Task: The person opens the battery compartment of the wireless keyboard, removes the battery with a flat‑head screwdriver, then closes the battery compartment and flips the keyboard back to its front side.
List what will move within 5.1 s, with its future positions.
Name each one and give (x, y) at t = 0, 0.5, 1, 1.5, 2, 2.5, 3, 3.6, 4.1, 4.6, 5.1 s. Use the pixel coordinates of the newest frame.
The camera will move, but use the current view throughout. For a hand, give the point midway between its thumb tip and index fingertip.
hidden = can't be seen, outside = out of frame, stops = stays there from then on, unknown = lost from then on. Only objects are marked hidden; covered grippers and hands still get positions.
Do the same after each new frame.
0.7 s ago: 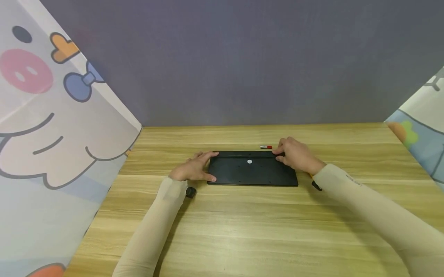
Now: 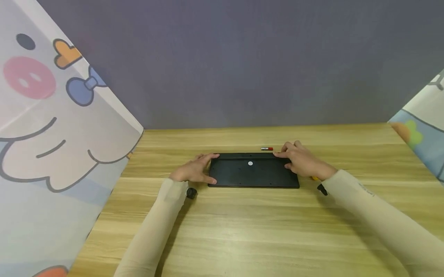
black wireless keyboard: (253, 170) (253, 170) (253, 170) (254, 168) (253, 166) (253, 164) (253, 162) (251, 158) (246, 157) (252, 153) (259, 151)
right hand: (282, 161) (288, 173) (288, 171) (291, 170) (288, 167) (285, 164) (286, 152) (292, 137) (269, 141) (266, 135) (265, 133)

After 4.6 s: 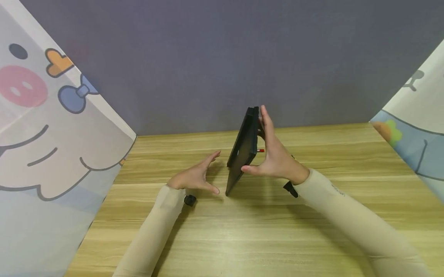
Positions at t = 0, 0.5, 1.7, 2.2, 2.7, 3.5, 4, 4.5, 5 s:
black wireless keyboard: (242, 152) (248, 151) (234, 151) (231, 151) (230, 151) (224, 151) (228, 151) (237, 165) (243, 168)
left hand: (219, 172) (206, 159) (199, 147) (202, 127) (212, 132) (203, 134) (194, 136) (197, 157) (203, 167)
right hand: (253, 135) (252, 133) (232, 134) (230, 139) (230, 143) (232, 163) (239, 163) (249, 169) (250, 171)

